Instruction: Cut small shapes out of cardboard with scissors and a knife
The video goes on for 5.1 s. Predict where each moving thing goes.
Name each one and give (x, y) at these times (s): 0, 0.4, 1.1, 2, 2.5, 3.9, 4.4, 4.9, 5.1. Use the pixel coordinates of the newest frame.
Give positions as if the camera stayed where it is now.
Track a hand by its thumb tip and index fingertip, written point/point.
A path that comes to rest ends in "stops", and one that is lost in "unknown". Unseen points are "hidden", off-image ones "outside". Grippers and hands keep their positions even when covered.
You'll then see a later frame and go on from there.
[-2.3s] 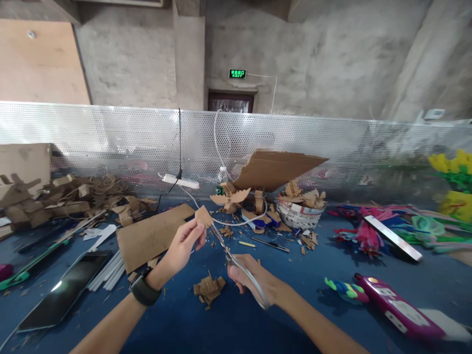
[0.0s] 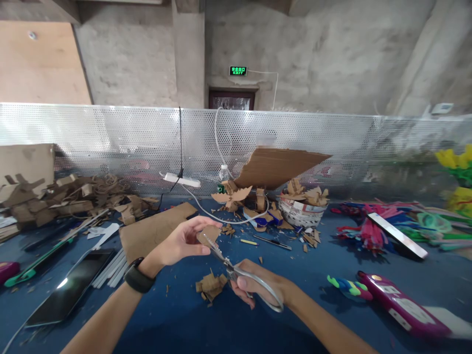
silver metal scissors: (234, 269) (232, 271) (230, 273) (231, 273) (230, 272) (231, 273) (231, 270) (235, 261) (234, 260)
small brown cardboard piece: (209, 235) (209, 236) (209, 238) (211, 241) (211, 239) (209, 241) (206, 235) (205, 226) (205, 225)
left hand: (211, 253)/(215, 227) (210, 253)/(215, 228) (206, 254)/(213, 231) (207, 260)/(212, 235) (207, 258)/(210, 233) (206, 261)/(211, 236) (204, 253)/(208, 229) (206, 242)/(208, 215) (208, 242)/(208, 216)
right hand: (238, 280)/(245, 297) (233, 280)/(247, 300) (223, 284)/(246, 302) (231, 282)/(249, 306) (231, 280)/(248, 305) (222, 286)/(245, 297) (230, 287)/(253, 292) (233, 273)/(248, 284) (232, 269)/(249, 286)

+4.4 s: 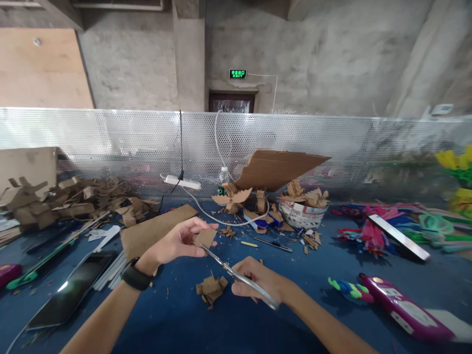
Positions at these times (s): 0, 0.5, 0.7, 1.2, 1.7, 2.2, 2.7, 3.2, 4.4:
silver metal scissors: (232, 272) (236, 263) (235, 262) (234, 257) stops
small brown cardboard piece: (206, 237) (205, 228) (205, 227) (206, 223) (209, 226) stops
left hand: (204, 255)/(208, 231) (206, 244)/(208, 217) (208, 244)/(209, 218) (209, 232)/(207, 213) (216, 230)/(209, 233) (219, 230)/(213, 241) stops
right hand: (230, 289)/(253, 294) (233, 275)/(248, 287) (233, 271)/(249, 289) (225, 263)/(245, 280) (229, 260)/(244, 280) (234, 265)/(241, 283) (231, 266)/(236, 278) (231, 267)/(236, 277) (230, 263)/(238, 280)

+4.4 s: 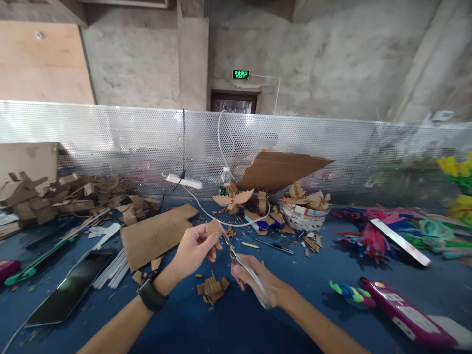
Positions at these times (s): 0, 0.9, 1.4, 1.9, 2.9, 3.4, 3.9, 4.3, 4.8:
left hand: (224, 231)/(216, 243) (222, 233)/(214, 247) (224, 235)/(215, 250) (223, 235)/(215, 250) (225, 239)/(216, 254) (222, 234)/(220, 242) (217, 226)/(213, 241) (222, 228)/(218, 240) (222, 229)/(217, 243)
right hand: (233, 264)/(240, 281) (224, 267)/(241, 283) (227, 264)/(242, 285) (222, 265)/(239, 282) (222, 264)/(237, 282) (232, 255)/(246, 280) (228, 265)/(240, 281) stops

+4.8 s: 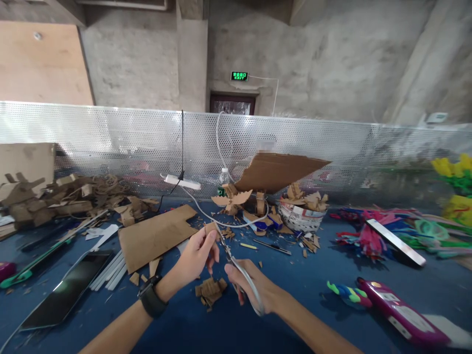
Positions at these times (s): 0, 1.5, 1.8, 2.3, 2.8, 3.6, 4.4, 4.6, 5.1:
left hand: (220, 230)/(215, 244) (214, 230)/(207, 241) (216, 226)/(210, 227) (215, 231)/(210, 220) (215, 233)/(212, 221) stops
right hand: (224, 263)/(233, 286) (226, 262)/(243, 288) (225, 261)/(241, 287) (225, 260)/(241, 288) (228, 259)/(236, 287) stops

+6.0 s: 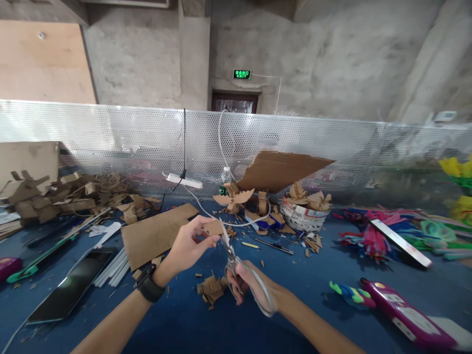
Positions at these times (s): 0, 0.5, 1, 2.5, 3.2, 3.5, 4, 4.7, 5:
silver metal scissors: (235, 259) (233, 259) (233, 259) (232, 259) (237, 259) (235, 261) (232, 269) (232, 271) (232, 273)
left hand: (219, 236)/(215, 223) (218, 236)/(214, 223) (219, 235)/(215, 222) (218, 235)/(213, 221) (212, 231)/(211, 218) (211, 232)/(215, 221) (206, 233)/(214, 224) (209, 242)/(214, 228) (211, 246)/(217, 232)
right hand: (237, 261)/(235, 287) (231, 264)/(237, 288) (221, 265)/(234, 285) (221, 264)/(235, 288) (236, 262)/(244, 287) (233, 266)/(248, 293) (231, 271)/(245, 301) (234, 276)/(244, 304) (232, 279)/(243, 305)

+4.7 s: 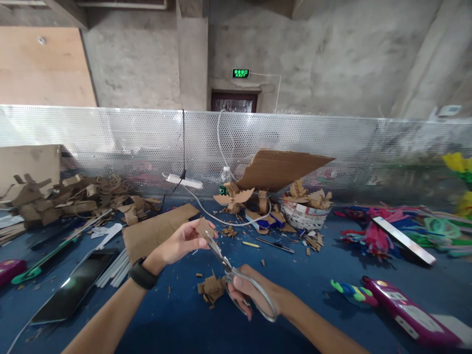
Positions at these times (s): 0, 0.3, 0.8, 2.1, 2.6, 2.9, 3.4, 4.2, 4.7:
silver metal scissors: (232, 270) (231, 272) (231, 272) (230, 275) (231, 275) (229, 276) (229, 274) (229, 273) (235, 261)
small brown cardboard piece: (205, 229) (207, 232) (208, 234) (207, 237) (208, 237) (207, 239) (207, 240) (207, 241) (207, 227)
left hand: (208, 242)/(214, 228) (210, 246)/(216, 231) (210, 248)/(217, 232) (208, 254)/(216, 238) (210, 255)/(216, 239) (209, 256)/(216, 241) (208, 255)/(214, 237) (208, 255)/(213, 238) (214, 237)/(211, 221)
right hand: (234, 275)/(245, 303) (232, 279)/(243, 304) (230, 279)/(244, 305) (221, 284)/(241, 301) (224, 284)/(243, 304) (220, 286)/(241, 300) (220, 285)/(243, 299) (223, 287)/(246, 297) (234, 268)/(244, 292)

